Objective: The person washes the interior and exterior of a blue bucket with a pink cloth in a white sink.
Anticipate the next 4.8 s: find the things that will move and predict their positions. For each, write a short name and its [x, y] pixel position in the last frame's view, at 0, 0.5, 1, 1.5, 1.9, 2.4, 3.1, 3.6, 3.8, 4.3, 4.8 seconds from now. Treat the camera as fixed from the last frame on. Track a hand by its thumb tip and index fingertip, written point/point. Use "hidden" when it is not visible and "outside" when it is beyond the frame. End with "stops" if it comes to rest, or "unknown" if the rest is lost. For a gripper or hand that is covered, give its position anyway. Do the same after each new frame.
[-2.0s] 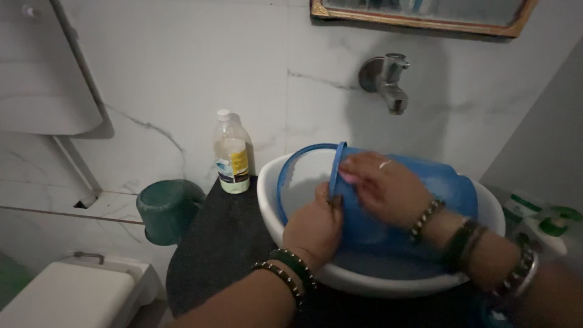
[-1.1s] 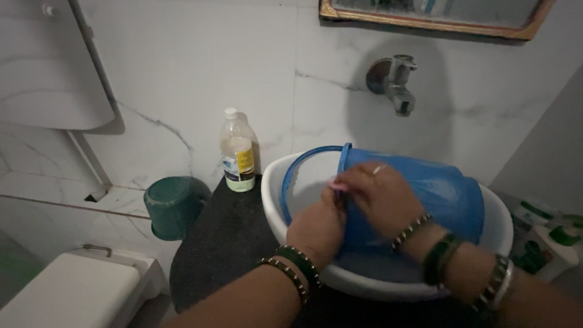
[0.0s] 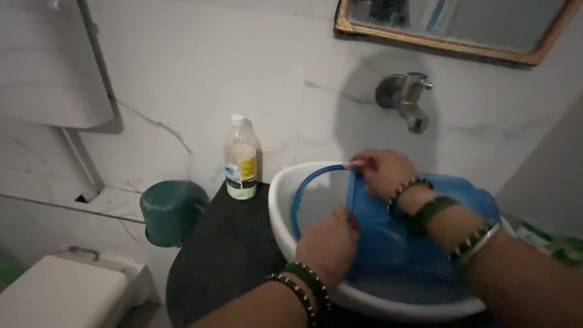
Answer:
blue plastic bucket: [417, 228] [414, 229] [417, 227] [415, 225] [396, 213] [395, 211] [398, 213] [400, 211] [400, 211] [405, 212] [382, 204]
pink cloth: [355, 164] [360, 159] [356, 167] [377, 175] [415, 193] [399, 186] [420, 179] [419, 170] [411, 174] [382, 184] [435, 192]
left hand: [353, 225]/[346, 229] [354, 226]/[341, 222] [351, 223]/[340, 220] [348, 225]/[337, 216] [350, 226]/[337, 219] [351, 228]/[338, 216] [350, 226]/[337, 216] [350, 223]/[339, 220] [349, 212]/[343, 224] [345, 185]/[340, 194] [358, 200]/[356, 209]
right hand: [365, 173]/[353, 161] [364, 164]/[357, 158] [358, 170]/[358, 169] [376, 181]/[375, 172] [400, 212]/[413, 176] [396, 203]/[399, 172] [416, 176]/[418, 169] [410, 183]/[416, 174] [390, 171]/[393, 160] [357, 230]/[359, 184] [431, 191]/[436, 183]

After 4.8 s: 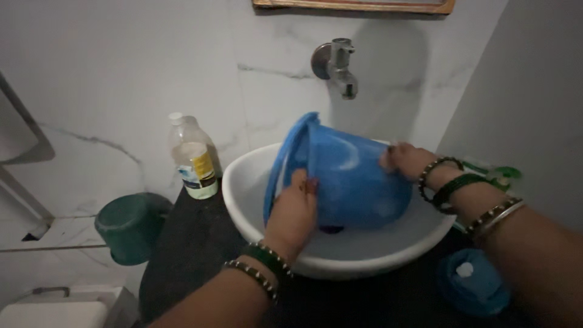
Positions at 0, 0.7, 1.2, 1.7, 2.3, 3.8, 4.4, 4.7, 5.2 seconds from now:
blue plastic bucket: [342, 178] [337, 179] [341, 180] [336, 196] [341, 192] [345, 187] [346, 188] [347, 189] [343, 194]
pink cloth: [390, 157] [358, 149] [355, 142] [342, 156] [337, 146] [294, 157] [301, 150] [303, 152] [324, 137]
left hand: [313, 179]/[315, 188] [308, 176]/[315, 187] [300, 223]/[305, 209] [334, 134]/[319, 146] [319, 169]/[307, 138] [298, 191]/[287, 184] [299, 187]/[288, 187] [297, 185]/[287, 185] [299, 181]/[286, 185]
right hand: [386, 157]/[389, 148] [356, 146]/[354, 135] [345, 150]/[354, 133] [343, 169]/[336, 145] [342, 155]/[340, 141] [304, 182]/[283, 163] [306, 179]/[285, 148] [303, 187]/[281, 164] [322, 142]/[319, 127]

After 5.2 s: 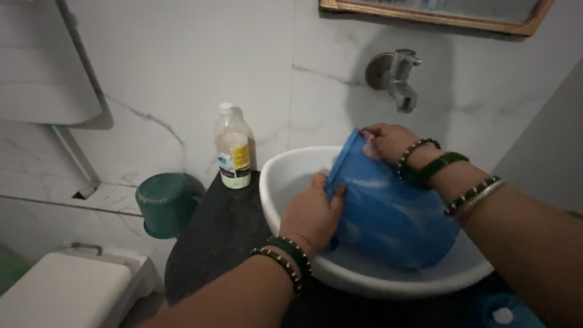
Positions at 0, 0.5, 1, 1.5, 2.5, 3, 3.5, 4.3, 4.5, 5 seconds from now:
blue plastic bucket: [387, 205] [394, 198] [390, 206] [387, 206] [380, 197] [375, 194] [382, 193] [367, 189] [355, 188] [369, 190]
pink cloth: [369, 142] [360, 174] [364, 142] [360, 146] [412, 171] [403, 160] [475, 227] [546, 315] [531, 201] [392, 146]
left hand: [343, 183]/[327, 186] [332, 183]/[326, 186] [332, 183]/[329, 193] [332, 181]/[326, 190] [341, 192]/[331, 196] [343, 194]/[332, 198] [340, 170]/[331, 169] [304, 185]/[294, 188] [298, 213]/[292, 214] [355, 121]/[332, 100]
right hand: [367, 147]/[366, 132] [354, 209]/[340, 176] [377, 155]/[360, 137] [369, 167]/[357, 144] [395, 196]/[400, 159] [403, 169]/[401, 147] [476, 236]/[473, 214] [551, 318]/[558, 323] [546, 212]/[546, 196] [426, 153]/[395, 150]

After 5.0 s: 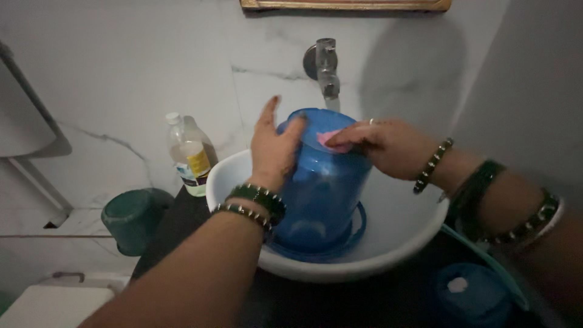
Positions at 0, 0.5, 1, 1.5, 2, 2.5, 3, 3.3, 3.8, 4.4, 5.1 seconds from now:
blue plastic bucket: [319, 184] [325, 194] [327, 194] [331, 198] [339, 189] [337, 186] [336, 190] [327, 193] [331, 194] [329, 195] [345, 192]
pink cloth: [331, 140] [313, 140] [303, 141] [288, 159] [322, 152] [299, 139] [317, 122] [298, 139] [309, 149] [324, 164] [378, 144]
left hand: [295, 121]/[275, 104] [301, 148]/[291, 121] [298, 146]/[277, 130] [326, 192]/[282, 151] [333, 203]/[289, 151] [336, 196]/[281, 144] [333, 190]/[286, 146] [288, 148]/[277, 136] [284, 150]/[288, 149] [285, 146]/[287, 144] [365, 147]/[329, 131]
right hand: [361, 144]/[333, 144] [339, 152]/[309, 145] [326, 155]/[291, 149] [294, 167]/[278, 164] [340, 168]/[327, 177] [316, 166]/[290, 163] [323, 137]/[315, 128] [313, 143]/[293, 139] [332, 131]/[338, 132] [336, 167]/[326, 163] [377, 144]/[379, 142]

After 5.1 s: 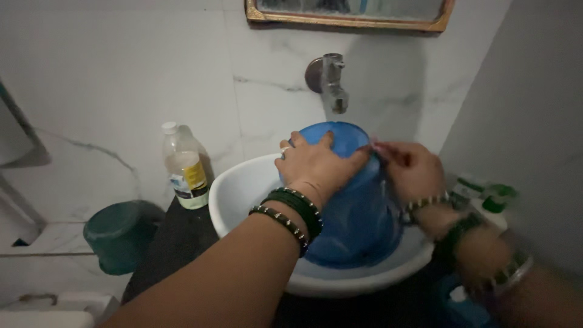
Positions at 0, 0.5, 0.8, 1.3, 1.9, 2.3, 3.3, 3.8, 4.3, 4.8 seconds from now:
blue plastic bucket: [346, 197] [346, 198] [345, 198] [347, 199] [348, 202] [340, 201] [342, 212] [335, 207] stops
pink cloth: [378, 149] [372, 141] [367, 133] [359, 131] [374, 155] [364, 168] [375, 151] [381, 149] [379, 151] [373, 155]
left hand: [367, 151]/[329, 136] [363, 153]/[331, 135] [353, 149]/[316, 116] [356, 146]/[325, 122] [354, 149]/[322, 125] [350, 144]/[314, 125] [362, 132]/[317, 138] [372, 138]/[330, 146] [368, 138]/[329, 147] [366, 141]/[327, 144]
right hand: [378, 148]/[378, 147] [373, 141]/[376, 138] [366, 133]/[367, 131] [360, 124]/[352, 125] [373, 156]/[369, 139] [364, 185]/[373, 143] [372, 151]/[375, 140] [384, 157]/[373, 127] [378, 156]/[373, 133] [373, 158]/[371, 135]

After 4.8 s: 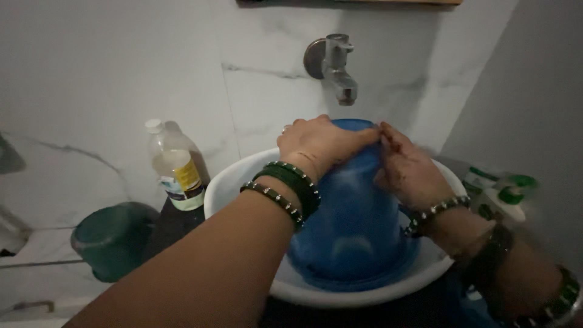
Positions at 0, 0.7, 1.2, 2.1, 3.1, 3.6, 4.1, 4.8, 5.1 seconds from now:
pink cloth: [382, 148] [373, 171] [377, 136] [380, 145] [378, 148] [378, 147] [374, 176] [358, 144] [376, 149]
left hand: [379, 133]/[334, 138] [375, 133]/[335, 141] [356, 127]/[320, 114] [349, 132]/[341, 131] [344, 131]/[324, 106] [378, 138]/[337, 127] [373, 147]/[333, 124] [348, 126]/[318, 109] [368, 139]/[341, 110]
right hand: [382, 151]/[379, 126] [377, 163]/[380, 135] [378, 125]/[371, 123] [373, 171]/[382, 133] [381, 156]/[385, 139] [380, 130]/[370, 128] [362, 185]/[380, 157] [359, 177]/[358, 136] [363, 131]/[352, 109]

